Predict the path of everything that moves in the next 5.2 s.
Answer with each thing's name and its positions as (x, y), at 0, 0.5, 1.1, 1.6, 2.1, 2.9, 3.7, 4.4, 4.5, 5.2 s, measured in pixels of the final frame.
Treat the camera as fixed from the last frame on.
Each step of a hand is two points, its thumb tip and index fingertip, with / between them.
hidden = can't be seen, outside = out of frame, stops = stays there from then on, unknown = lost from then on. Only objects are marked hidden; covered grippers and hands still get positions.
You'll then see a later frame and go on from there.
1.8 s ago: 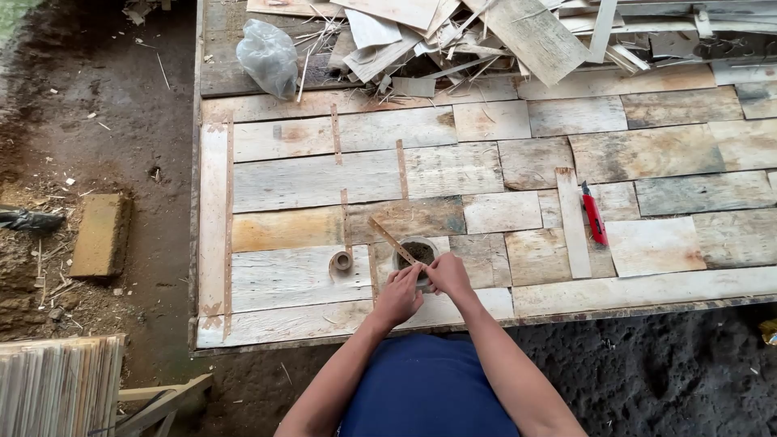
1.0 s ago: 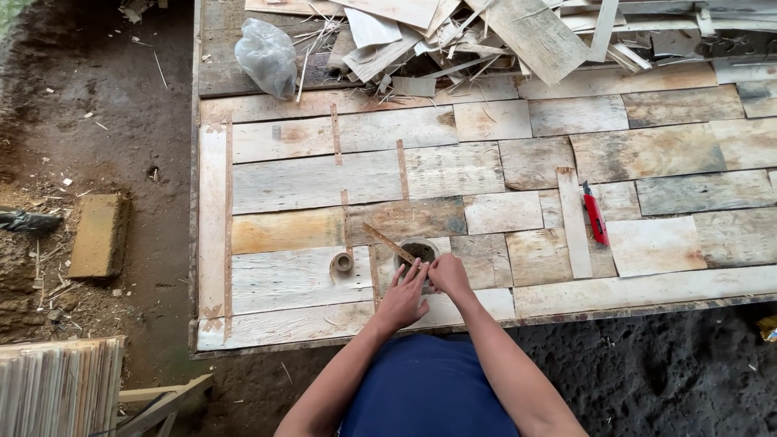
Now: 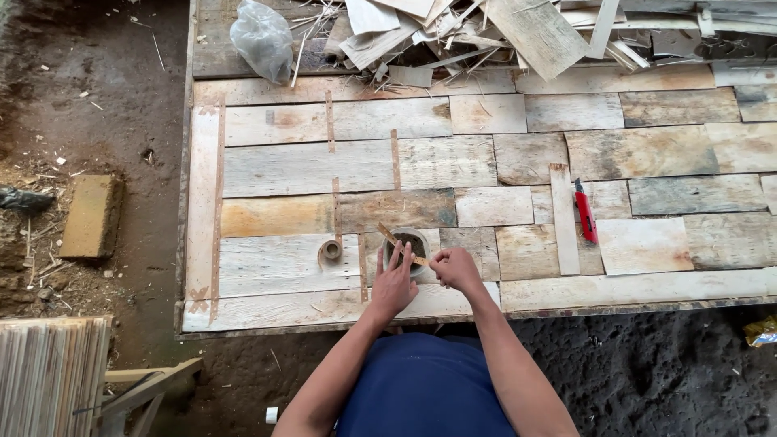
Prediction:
brown paper tape strip: (410, 255) (450, 246) (486, 238) (476, 251) (478, 271) (487, 268) (454, 258) (447, 256) stops
plastic cup with dark sponge: (406, 250) (404, 252) (397, 238) (381, 233) stops
left hand: (412, 285)/(411, 248) (410, 284)/(408, 244) (395, 259)/(394, 262) (429, 271)/(427, 251) (438, 264)/(435, 244) (453, 268)/(449, 261) (434, 287)/(431, 287) (446, 296)/(431, 296) (447, 295)/(433, 298) (449, 297)/(438, 300)
right hand: (434, 266)/(433, 269) (468, 247)/(466, 250) (505, 228)/(504, 235) (483, 251)/(490, 253) (492, 273)/(499, 271) (528, 278)/(535, 274) (481, 225)/(484, 213) (449, 221)/(445, 209) stops

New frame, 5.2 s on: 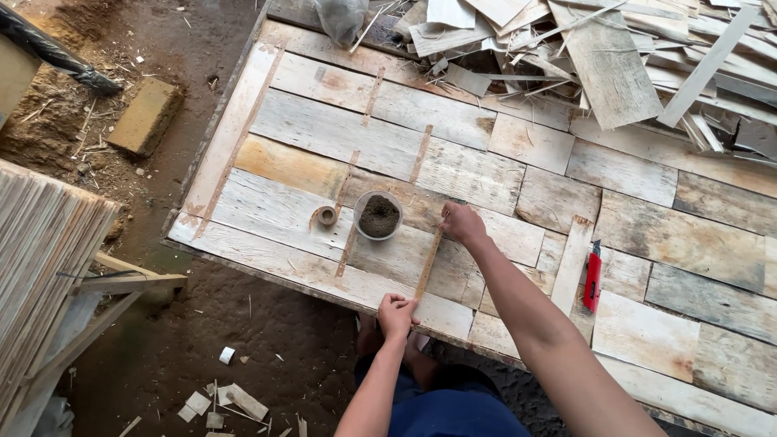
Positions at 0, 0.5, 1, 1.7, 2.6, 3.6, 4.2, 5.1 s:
right hand: (442, 228)/(444, 218) (439, 230)/(442, 219) (440, 229)/(443, 219) (441, 228)/(449, 223) (437, 228)/(448, 239) (435, 236)/(448, 248) (433, 240)/(448, 260) (430, 258)/(448, 273)

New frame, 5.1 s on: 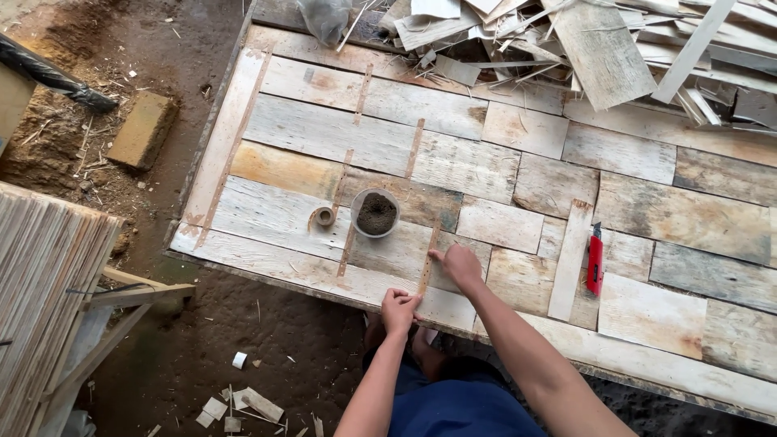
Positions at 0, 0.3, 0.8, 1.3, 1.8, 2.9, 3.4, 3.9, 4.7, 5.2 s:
left hand: (422, 298)/(408, 296) (422, 298)/(408, 297) (421, 300)/(410, 300) (403, 289)/(402, 278) (404, 288)/(403, 273) (419, 296)/(406, 268) (415, 290)/(427, 260) (419, 287)/(429, 261) (422, 296)/(428, 264) (421, 294)/(430, 266)
right hand: (427, 253)/(447, 266) (425, 264)/(444, 279) (425, 261)/(445, 276) (424, 264)/(442, 282) (419, 281)/(442, 297) (420, 300)/(421, 275) (428, 260)/(430, 238) (433, 248)/(433, 225) (431, 276)/(426, 255) (435, 278)/(427, 259)

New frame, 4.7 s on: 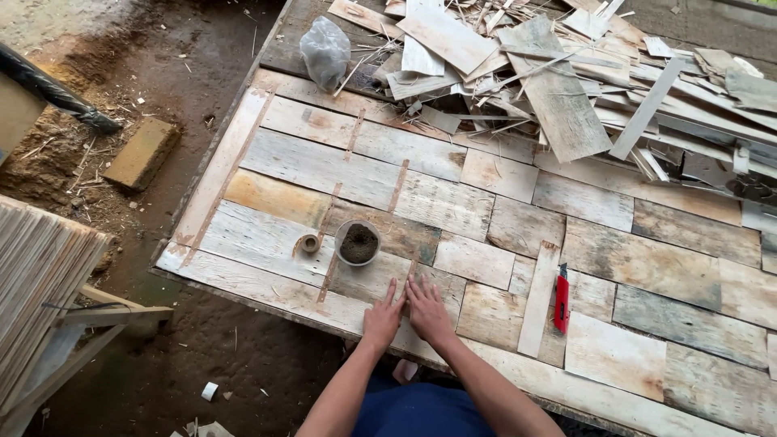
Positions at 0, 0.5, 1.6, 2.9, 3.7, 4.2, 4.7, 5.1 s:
plastic cup with dark sponge: (357, 243) (357, 243) (357, 243) (353, 243) (374, 265) stops
small brown tape roll: (310, 244) (310, 244) (301, 237) (313, 227) (368, 250) (390, 265) (407, 274) (416, 288)
left hand: (399, 323)/(406, 292) (398, 321)/(408, 294) (314, 251)/(308, 244) (321, 239)/(316, 238) (372, 258)/(363, 256) (404, 270)/(396, 262) (412, 274)/(417, 272) (413, 280)/(419, 292)
right hand: (408, 303)/(405, 283) (411, 305)/(405, 287) (381, 284)/(394, 293) (366, 254)/(364, 261) (390, 249)/(384, 261) (399, 254)/(397, 258) (411, 265)/(411, 265) (420, 273)/(418, 273)

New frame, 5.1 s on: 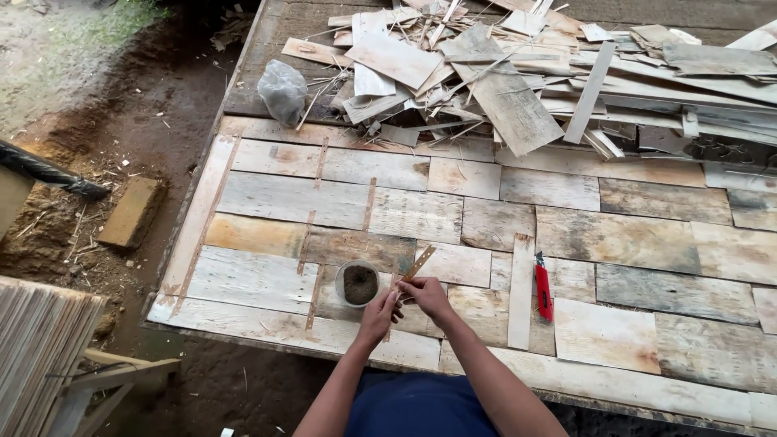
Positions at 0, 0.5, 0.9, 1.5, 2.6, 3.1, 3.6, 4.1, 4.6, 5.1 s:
small brown tape roll: (396, 299) (402, 308) (409, 292) (409, 285) (411, 293) (410, 299) (401, 299) (379, 281) (361, 269) (337, 261)
brown paper tape strip: (419, 263) (417, 271) (417, 253) (415, 249) (436, 254) (440, 265) (431, 266) (424, 266) (409, 264) (395, 267)
left hand: (394, 291)/(401, 302) (403, 298)/(408, 312) (408, 278)/(417, 290) (409, 276)/(416, 289) (412, 286)/(421, 291) (414, 296)/(411, 297) (407, 297)/(405, 297) (383, 282)/(383, 282) (363, 270)/(364, 267) (342, 255)/(343, 255)
right hand: (397, 283)/(397, 284) (415, 266)/(416, 270) (415, 248)/(416, 254) (411, 270)/(412, 273) (406, 277)/(420, 284) (408, 297)/(411, 295) (400, 298)/(401, 293) (378, 282)/(379, 280) (363, 268)/(363, 270) (363, 253)/(362, 252)

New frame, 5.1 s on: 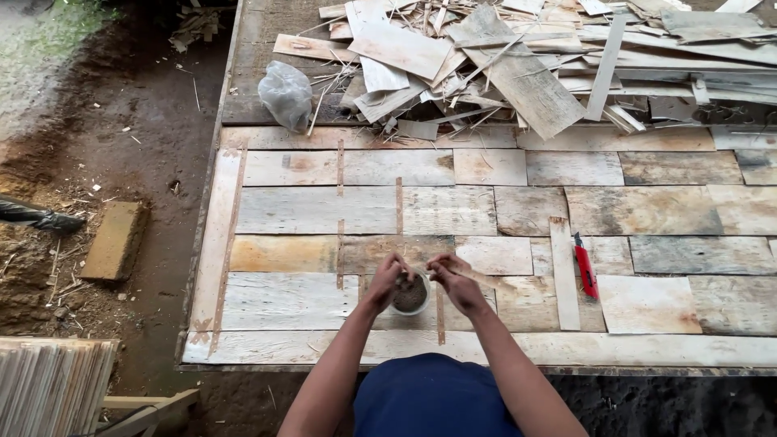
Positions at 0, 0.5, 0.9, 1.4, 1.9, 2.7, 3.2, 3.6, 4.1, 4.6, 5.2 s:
small brown tape roll: (401, 273) (352, 282) (348, 284) (342, 287) stops
brown paper tape strip: (467, 272) (445, 246) (386, 266) (386, 274) (384, 274) (384, 276) (397, 285) (414, 292) (430, 292) (442, 290) (499, 265)
left hand: (404, 266)/(405, 266) (356, 287)/(353, 281) (361, 285)/(360, 273) (400, 311)/(409, 290) (401, 312)/(407, 287) (408, 317)/(408, 284) (410, 312)/(410, 285) (411, 311)/(410, 286) (414, 312)/(412, 285) (416, 316)/(414, 286) (406, 304)/(406, 308)
right hand: (430, 262)/(428, 261) (430, 282)/(432, 277) (406, 287)/(409, 281) (416, 291)/(413, 288) (409, 292)/(409, 304) (411, 290)/(411, 298) (422, 293)/(423, 297) (434, 293)/(433, 296) (453, 290)/(453, 293) (472, 286)/(471, 288) (515, 258)/(512, 264)

